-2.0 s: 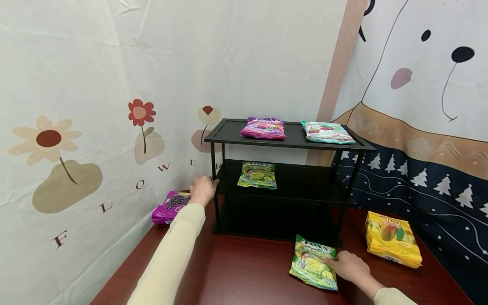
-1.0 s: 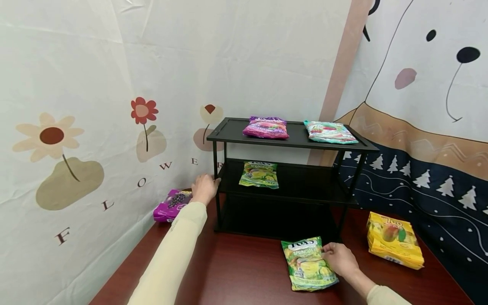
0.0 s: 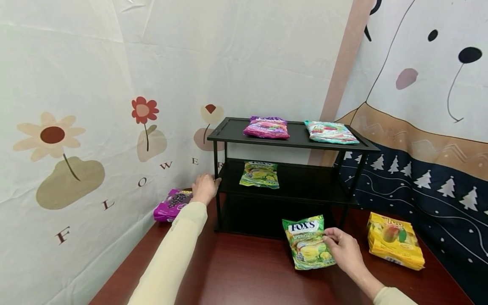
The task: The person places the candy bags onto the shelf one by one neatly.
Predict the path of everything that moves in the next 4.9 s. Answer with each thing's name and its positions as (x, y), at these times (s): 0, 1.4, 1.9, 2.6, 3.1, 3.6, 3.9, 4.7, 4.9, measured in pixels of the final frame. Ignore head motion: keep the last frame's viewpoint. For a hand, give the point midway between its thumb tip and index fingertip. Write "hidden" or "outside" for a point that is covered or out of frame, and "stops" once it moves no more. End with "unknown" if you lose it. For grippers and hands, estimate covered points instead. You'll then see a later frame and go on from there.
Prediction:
green Fox's candy bag: (309, 243) (322, 187) (313, 184) (312, 183) stops
right hand: (317, 236) (334, 184) (332, 174) (300, 196) (306, 199) (307, 198) (309, 201) (346, 203) (363, 205)

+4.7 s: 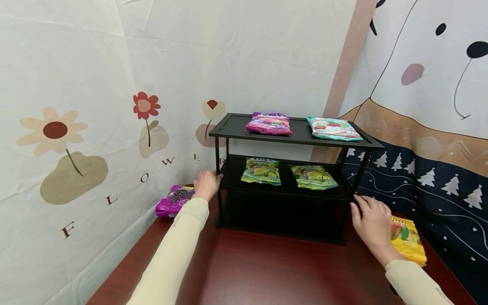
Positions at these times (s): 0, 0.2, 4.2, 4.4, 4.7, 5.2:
yellow mango candy bag: (402, 237) (402, 237) (377, 267) (367, 267) (352, 266) (330, 253)
right hand: (348, 200) (366, 203) (382, 268) (374, 268) (360, 265) (339, 252)

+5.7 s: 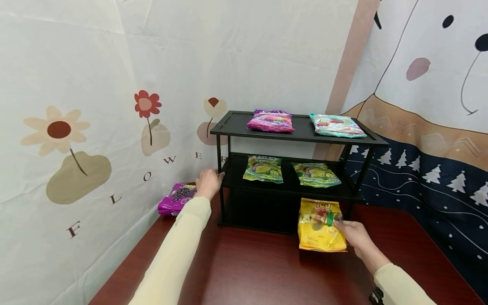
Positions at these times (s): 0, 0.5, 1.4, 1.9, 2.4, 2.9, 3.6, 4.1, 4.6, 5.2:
yellow mango candy bag: (321, 225) (318, 221) (317, 221) (318, 219) (318, 216) stops
right hand: (331, 224) (330, 217) (307, 243) (315, 237) (314, 232) (310, 238) (307, 239) (307, 239) (318, 217) (349, 193)

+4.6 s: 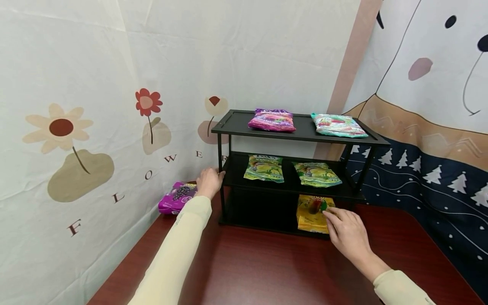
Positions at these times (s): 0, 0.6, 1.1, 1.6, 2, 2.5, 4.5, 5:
purple grape candy bag: (178, 197) (178, 197) (178, 197) (178, 197) (178, 197) (178, 197) (186, 205) (191, 212)
left hand: (216, 173) (216, 173) (216, 173) (216, 172) (214, 171) (211, 170) (187, 216) (175, 200)
right hand: (318, 217) (350, 193) (362, 184) (354, 187) stops

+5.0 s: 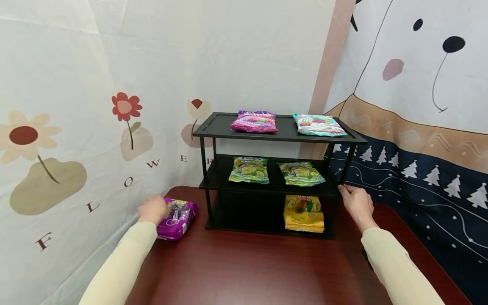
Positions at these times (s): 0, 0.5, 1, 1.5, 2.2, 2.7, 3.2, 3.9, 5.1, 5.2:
purple grape candy bag: (175, 218) (175, 219) (176, 219) (175, 213) (180, 237) (216, 228) (247, 211) (249, 214) (249, 209) (248, 209)

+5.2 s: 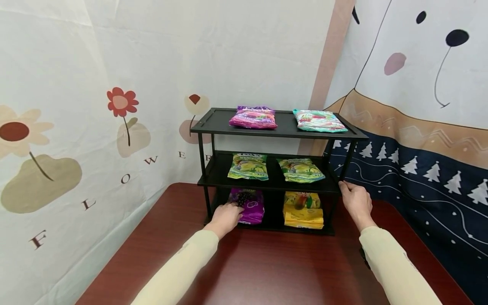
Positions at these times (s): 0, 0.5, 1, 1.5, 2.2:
left hand: (237, 215) (236, 218) (239, 224) (240, 225) (235, 223)

